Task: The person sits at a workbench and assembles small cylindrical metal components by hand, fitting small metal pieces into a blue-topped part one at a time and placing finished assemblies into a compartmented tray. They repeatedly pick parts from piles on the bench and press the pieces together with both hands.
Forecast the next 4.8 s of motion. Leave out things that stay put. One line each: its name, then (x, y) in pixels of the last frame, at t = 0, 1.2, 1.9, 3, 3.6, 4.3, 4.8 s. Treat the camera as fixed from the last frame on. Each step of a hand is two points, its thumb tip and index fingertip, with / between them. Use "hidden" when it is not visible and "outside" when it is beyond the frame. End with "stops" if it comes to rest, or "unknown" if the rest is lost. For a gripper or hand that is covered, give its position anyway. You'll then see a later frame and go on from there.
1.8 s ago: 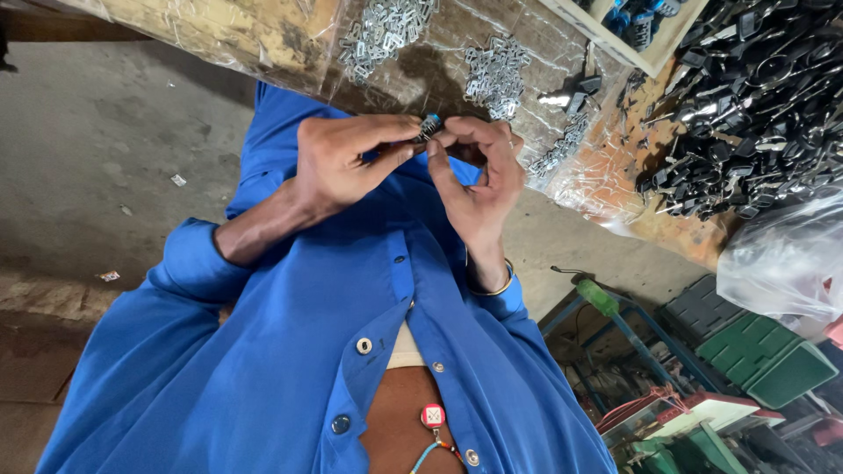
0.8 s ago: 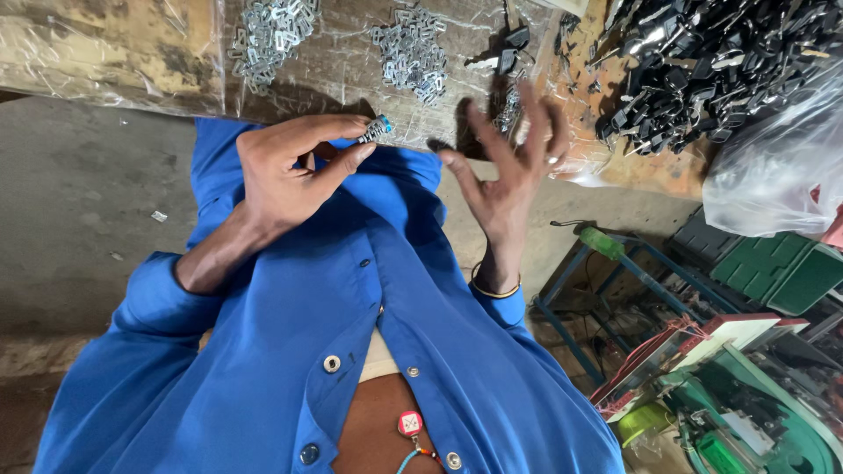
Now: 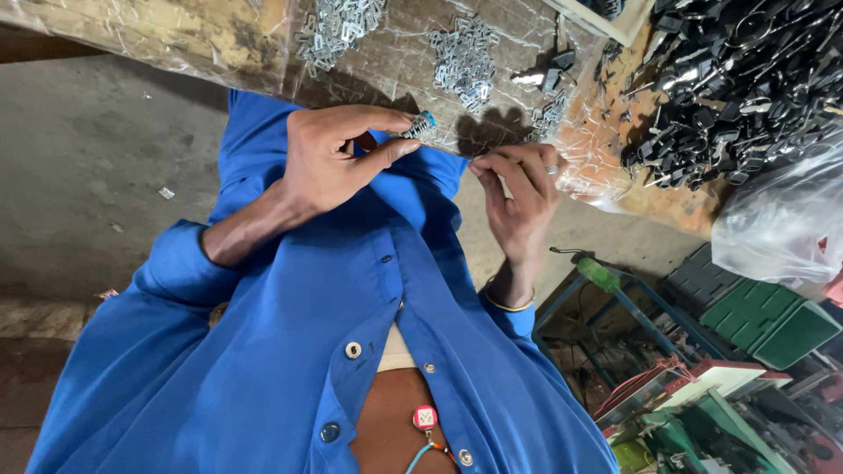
blue-topped metal lock cylinder: (419, 125) (422, 131) (424, 119) (436, 117) (429, 151) (421, 145) (409, 161)
black-headed key set: (553, 71) (553, 71) (553, 71) (553, 71) (553, 71) (518, 166) (611, 104)
left hand: (410, 145)/(405, 121) (406, 148)/(408, 132) (412, 137)/(413, 83) (415, 136)/(423, 119) (416, 155)/(417, 142) (414, 139)/(375, 136) (400, 170)/(354, 158)
right hand: (472, 163)/(481, 158) (441, 154)/(450, 135) (471, 160)/(482, 158) (437, 133)/(455, 127) (426, 170)/(441, 137) (503, 165)/(520, 144) (433, 187)/(429, 175)

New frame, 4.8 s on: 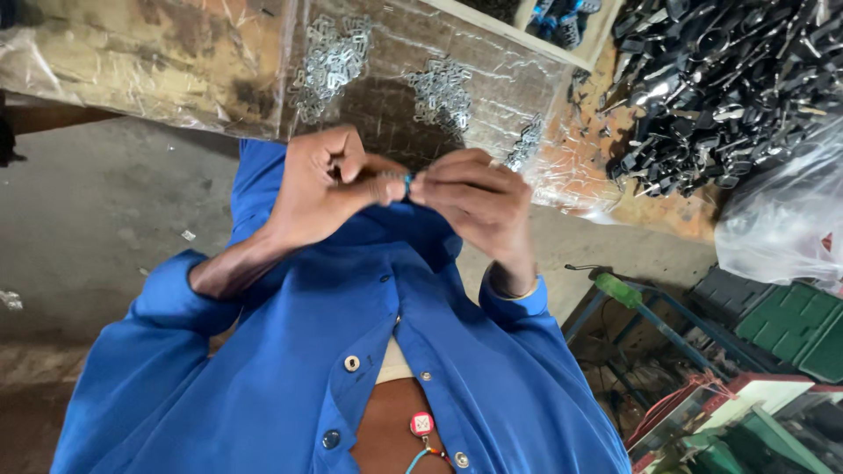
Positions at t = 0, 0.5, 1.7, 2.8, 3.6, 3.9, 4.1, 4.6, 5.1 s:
blue-topped metal lock cylinder: (402, 184) (691, 18) hidden hidden hidden hidden hidden hidden hidden
black-headed key set: (594, 115) (690, 41) hidden hidden hidden hidden hidden hidden hidden
left hand: (395, 194)/(350, 185) (409, 237)/(402, 214) outside outside outside outside outside outside outside
right hand: (426, 207)/(421, 196) (674, 10)/outside (531, 55)/(544, 38) outside outside outside outside outside outside

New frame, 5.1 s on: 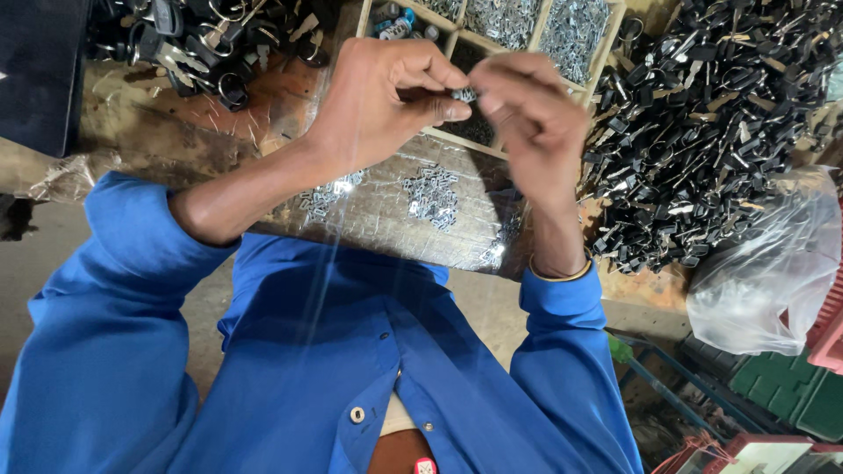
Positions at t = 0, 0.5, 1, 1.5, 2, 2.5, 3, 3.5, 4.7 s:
blue-topped metal lock cylinder: (464, 95) (471, 91) (461, 94) (474, 92) (474, 98) (476, 97) (477, 84) (444, 122) (395, 232)
left hand: (461, 107)/(457, 87) (460, 100)/(468, 70) (458, 101)/(455, 82) (460, 100)/(449, 82) (462, 102)/(453, 86) (464, 102)/(455, 86) (462, 97)/(459, 80) (418, 135)/(417, 119) (387, 244)/(383, 228)
right hand: (482, 98)/(480, 83) (492, 80)/(501, 75) (477, 98)/(476, 84) (488, 93)/(485, 79) (485, 84)/(488, 80) (490, 89)/(488, 80) (533, 168)/(542, 150) (463, 217)/(479, 203) (435, 239)/(459, 220)

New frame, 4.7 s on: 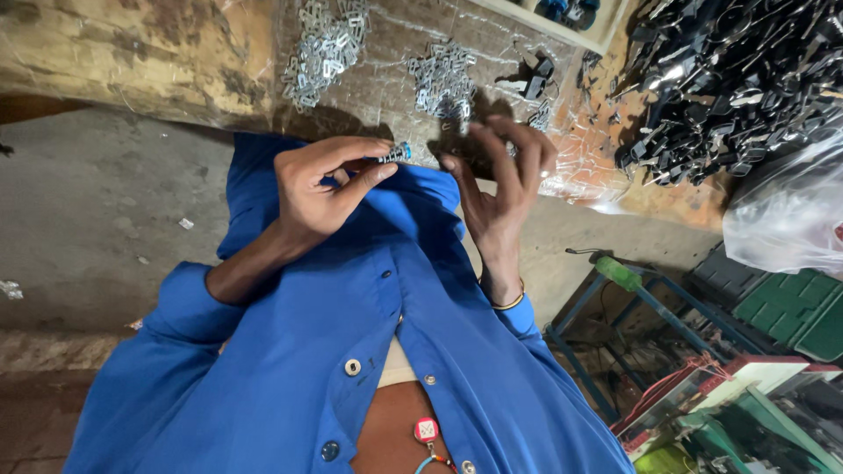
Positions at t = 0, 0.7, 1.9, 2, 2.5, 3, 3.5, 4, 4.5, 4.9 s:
blue-topped metal lock cylinder: (395, 154) (403, 148) (404, 153) (404, 154) (408, 154) (414, 152) (425, 165) (410, 158) (416, 152) (423, 147)
left hand: (387, 168)/(380, 149) (393, 166)/(389, 145) (395, 171)/(387, 152) (395, 172)/(388, 153) (400, 170)/(390, 152) (405, 168)/(399, 149) (411, 179)/(408, 167) (399, 176)/(394, 157) (408, 171)/(399, 149) (407, 167)/(405, 148)
right hand: (442, 162)/(470, 137) (422, 161)/(428, 145) (455, 185)/(498, 146) (454, 185)/(494, 146) (464, 178)/(478, 178) (431, 165)/(452, 151) (431, 181)/(445, 167) (463, 177)/(471, 173) (430, 165)/(437, 157) (427, 161)/(443, 151)

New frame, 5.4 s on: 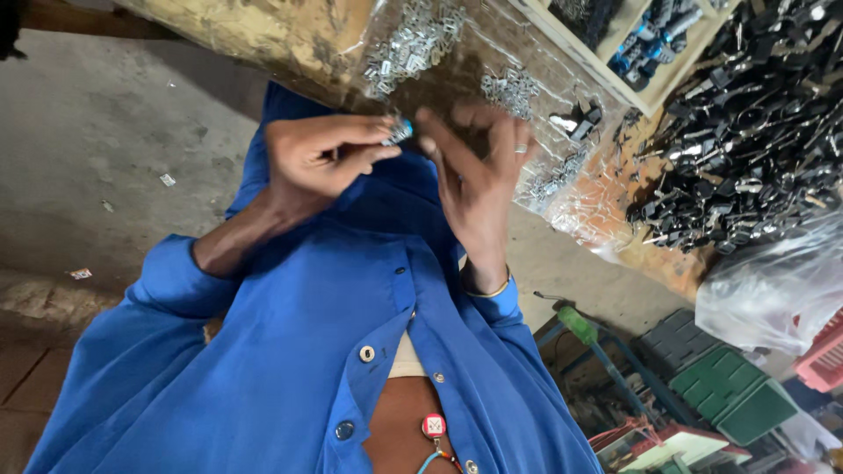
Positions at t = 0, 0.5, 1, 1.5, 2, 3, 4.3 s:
blue-topped metal lock cylinder: (398, 132) (388, 119) (405, 129) (443, 145) (451, 162) (440, 153) (445, 152)
left hand: (386, 146)/(383, 131) (377, 133)/(370, 116) (393, 147)/(387, 129) (433, 164)/(432, 141) (433, 172)/(437, 157) (429, 168)/(424, 147) (431, 165)/(431, 144)
right hand: (420, 147)/(425, 120) (410, 157)/(448, 108) (434, 169)/(445, 150) (461, 165)/(470, 159) (448, 180)/(471, 175) (461, 192)/(471, 185) (467, 182)/(484, 178)

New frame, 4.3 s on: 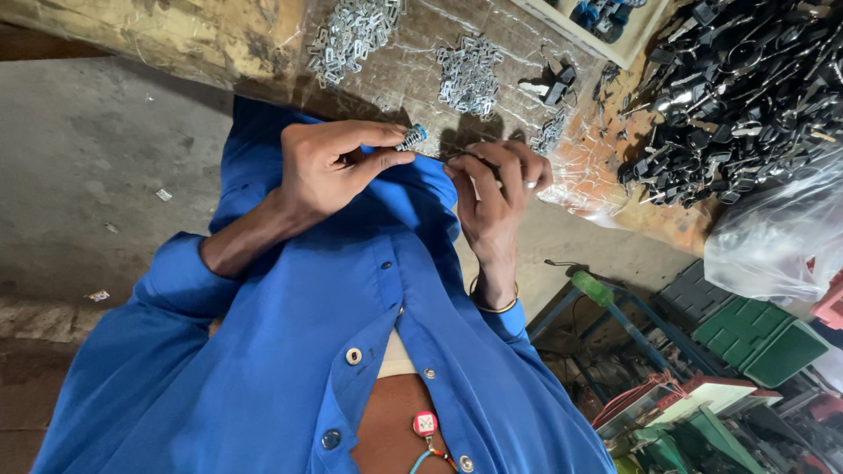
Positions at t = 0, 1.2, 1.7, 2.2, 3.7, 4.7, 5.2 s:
blue-topped metal lock cylinder: (412, 137) (413, 135) (427, 156) (416, 161) hidden hidden hidden
black-headed key set: (555, 86) (555, 86) (555, 86) (562, 103) hidden hidden hidden
black-headed key set: hidden hidden hidden hidden (662, 154) (643, 154) (664, 147)
left hand: (400, 152)/(396, 131) (407, 155)/(398, 131) (407, 168)/(414, 155) (412, 168)/(418, 150) (392, 71)/(385, 33) unknown
right hand: (443, 164)/(458, 158) (423, 155)/(438, 145) (413, 172)/(434, 143) (540, 105)/(566, 96) (642, 153)/(682, 137) (639, 148)/(658, 132) (689, 137)/(677, 147)

